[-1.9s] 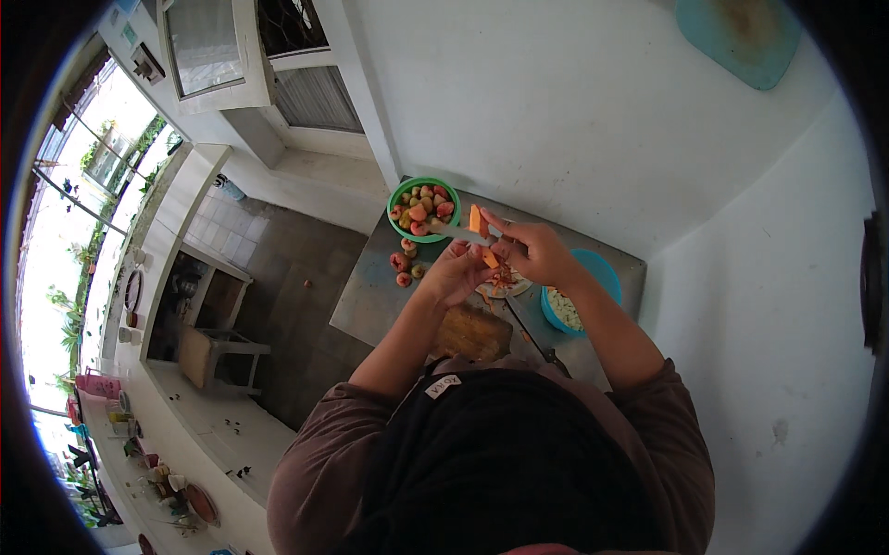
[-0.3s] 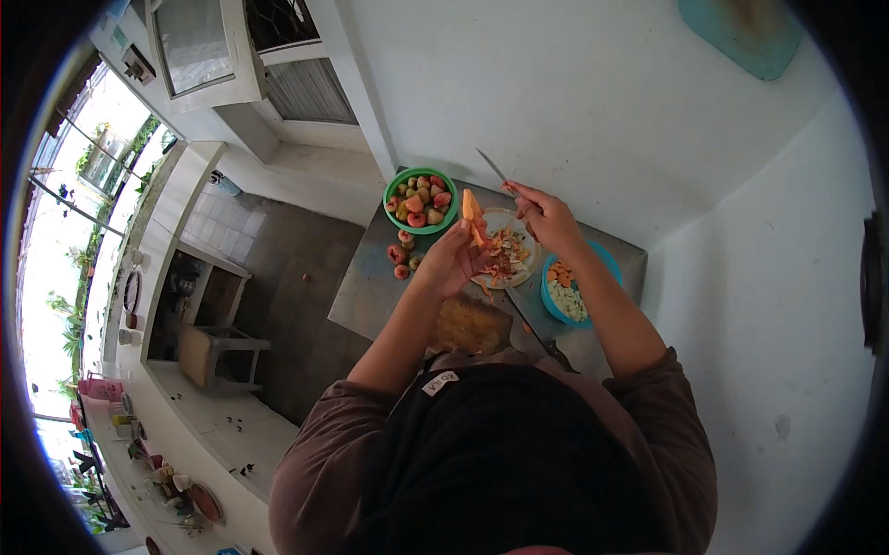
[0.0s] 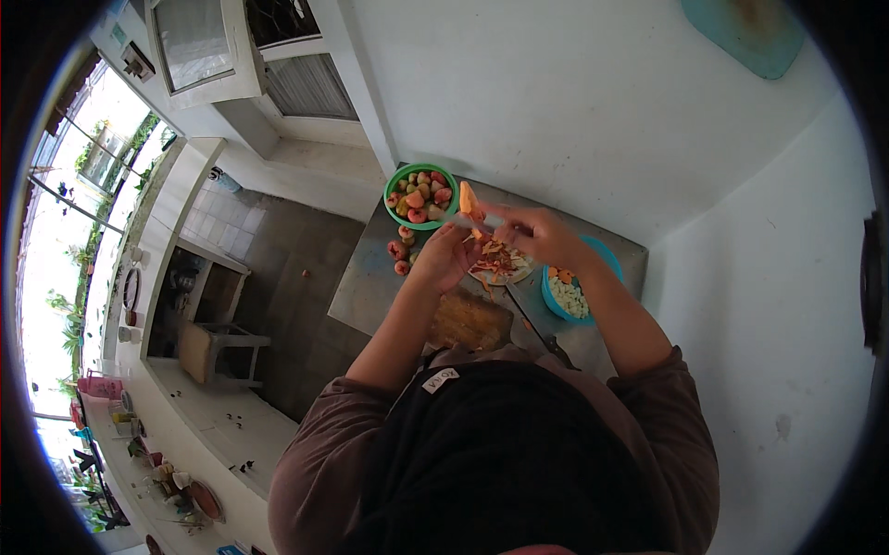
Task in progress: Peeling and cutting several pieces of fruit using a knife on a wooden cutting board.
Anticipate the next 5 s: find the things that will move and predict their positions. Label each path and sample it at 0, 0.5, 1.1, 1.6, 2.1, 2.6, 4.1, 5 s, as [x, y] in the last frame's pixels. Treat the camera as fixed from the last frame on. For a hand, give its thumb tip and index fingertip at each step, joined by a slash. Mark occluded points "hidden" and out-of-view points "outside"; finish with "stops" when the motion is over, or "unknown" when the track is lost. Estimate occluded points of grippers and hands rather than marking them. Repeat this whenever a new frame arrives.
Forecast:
small paring knife: [483, 229] [471, 249] [472, 244] [471, 249] [475, 234] [471, 237] [483, 224] [494, 222]
orange sweet potato piece: [469, 210] [474, 214] [476, 213] [480, 219] [482, 227] [484, 233] [485, 226] [490, 232]
left hand: [459, 216]/[472, 214] [456, 214]/[479, 215] [464, 218]/[481, 219] [476, 238]/[484, 209] [473, 241]/[483, 217] [471, 248]/[488, 232] [471, 227]/[493, 228] [479, 228]/[499, 230]
right hand: [503, 230]/[486, 195] [495, 256]/[475, 226] [500, 251]/[480, 230] [503, 255]/[484, 212] [503, 250]/[482, 222] [500, 246]/[486, 201] [502, 237]/[496, 189] [507, 235]/[501, 192]

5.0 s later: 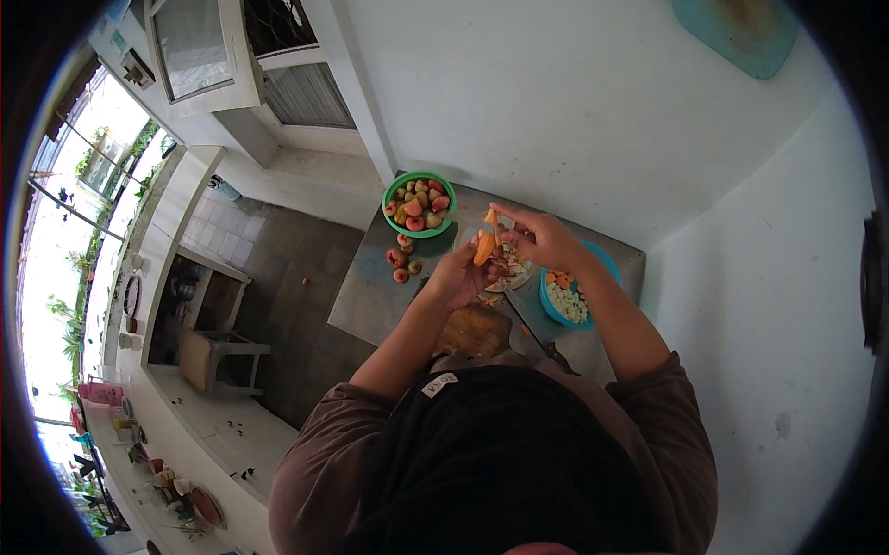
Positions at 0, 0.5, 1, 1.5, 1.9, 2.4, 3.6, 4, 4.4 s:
small paring knife: [489, 229] [475, 233] [474, 245] [474, 265] [476, 269] [481, 257] [480, 252] [482, 246] [491, 214]
left hand: [475, 235]/[494, 237] [470, 235]/[490, 233] [474, 231]/[488, 224] [469, 236]/[490, 233] [473, 237]/[492, 233] [482, 252]/[494, 233] [485, 257]/[497, 244] [485, 252]/[501, 253] [484, 247]/[497, 236]
right hand: [502, 241]/[496, 199] [500, 243]/[493, 205] [502, 247]/[492, 206] [499, 269]/[487, 206] [502, 271]/[490, 212] [503, 261]/[486, 213] [504, 258]/[486, 205] [506, 251]/[486, 216] [513, 221]/[500, 205]

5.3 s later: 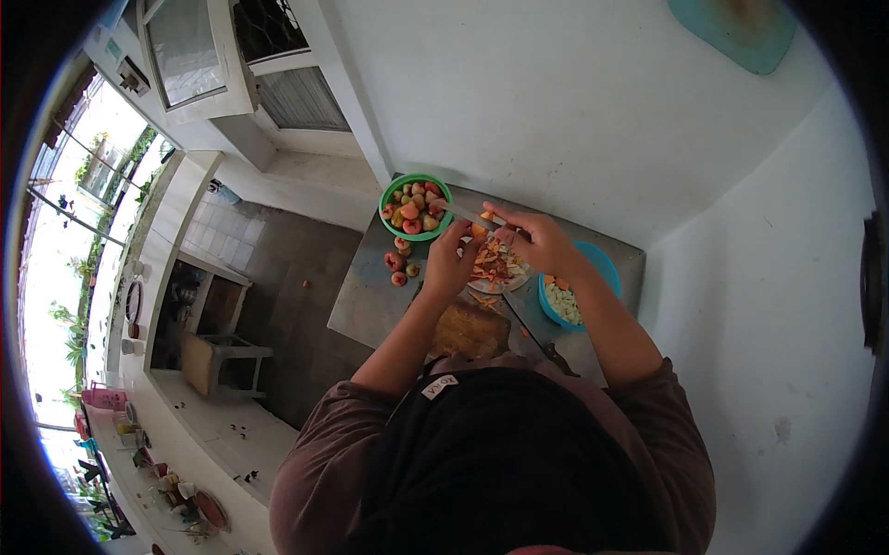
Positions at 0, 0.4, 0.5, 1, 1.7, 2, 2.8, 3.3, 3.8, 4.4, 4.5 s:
small paring knife: [478, 219] [479, 199] [488, 196] [495, 235] [479, 237] [494, 209] [505, 304] [486, 352] [510, 274] [472, 328] [469, 329]
orange sweet potato piece: [478, 229] [478, 225] [476, 222] [453, 232] [448, 242] [431, 253] [434, 319] [433, 326] [449, 336] [460, 327] [459, 327]
left hand: [479, 238]/[473, 224] [477, 240]/[471, 219] [477, 235]/[471, 218] [449, 231]/[450, 226] [457, 244]/[443, 236] [435, 256]/[424, 249] [435, 320]/[429, 311] [437, 334]/[433, 318] [444, 346]/[453, 321] [455, 333]/[446, 315] [455, 332]/[447, 316]
right hand: [497, 232]/[489, 202] [498, 223]/[493, 205] [503, 221]/[499, 204] [502, 244]/[498, 217] [487, 246]/[485, 219] [501, 233]/[500, 209] [500, 306]/[506, 302] [479, 358]/[488, 353] [499, 280]/[505, 284] [476, 345]/[481, 350] [474, 346]/[479, 351]

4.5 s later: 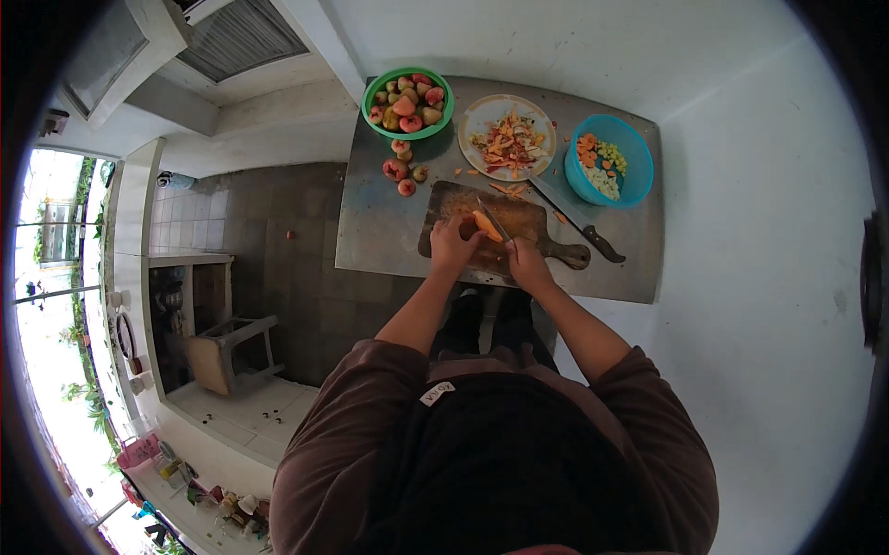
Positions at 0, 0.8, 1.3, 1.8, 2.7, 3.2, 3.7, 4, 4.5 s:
small paring knife: [499, 226] [492, 232] [504, 233] [509, 236] [509, 237] [511, 237] [521, 242] [525, 243] [516, 250]
orange sweet potato piece: [488, 226] [485, 227] [499, 229] [502, 232] [503, 234] [505, 235] [510, 239] [499, 233] [489, 239]
left hand: [484, 233]/[471, 217] [484, 234]/[471, 225] [491, 233]/[478, 217] [485, 232]/[493, 217] [496, 240]/[498, 224] [500, 240]/[502, 225] [498, 243]/[505, 225] [490, 244]/[497, 228] [486, 248]/[490, 226]
right hand: [509, 243]/[513, 249] [502, 249]/[507, 250] [514, 254]/[518, 252] [522, 247]/[528, 245] [525, 249]/[528, 246] [531, 250]/[533, 242] [522, 245]/[526, 243] [532, 246]/[540, 257] [533, 265]/[539, 262]

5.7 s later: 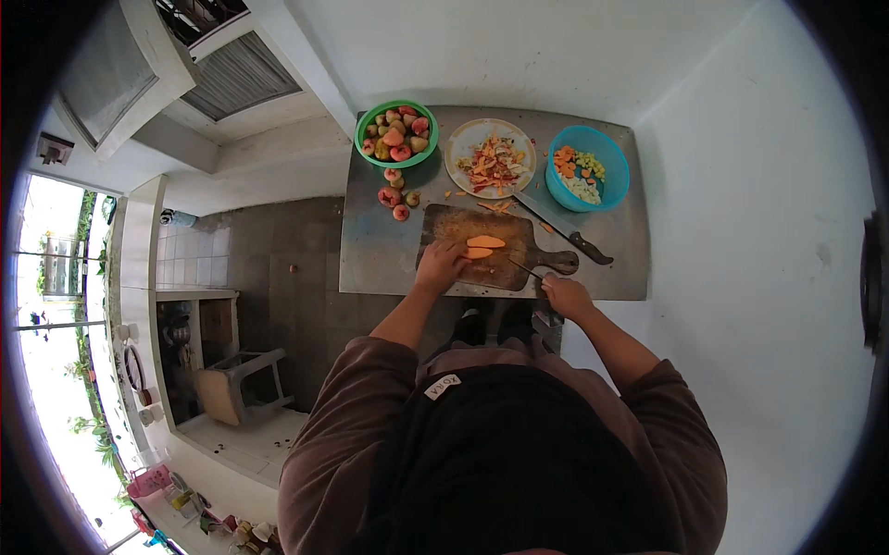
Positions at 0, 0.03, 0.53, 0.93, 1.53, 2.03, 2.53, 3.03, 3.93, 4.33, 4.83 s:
small paring knife: [528, 271] [528, 270] [515, 272] stops
orange sweet potato piece: [476, 253] [476, 254] [482, 254] [489, 263] [501, 269] stops
left hand: [469, 260]/[463, 247] [468, 262]/[463, 249] [481, 260]/[476, 251] [490, 264]/[486, 251] [506, 276]/[494, 260] [504, 277]/[492, 261] [505, 277]/[491, 260] [498, 280]/[492, 261] stops
right hand: [543, 286]/[549, 283] [542, 287]/[548, 284] [522, 288]/[527, 290] [522, 295]/[527, 294] [521, 295]/[527, 295] [524, 297]/[529, 295] [528, 301]/[531, 298] [525, 298]/[526, 293] stops

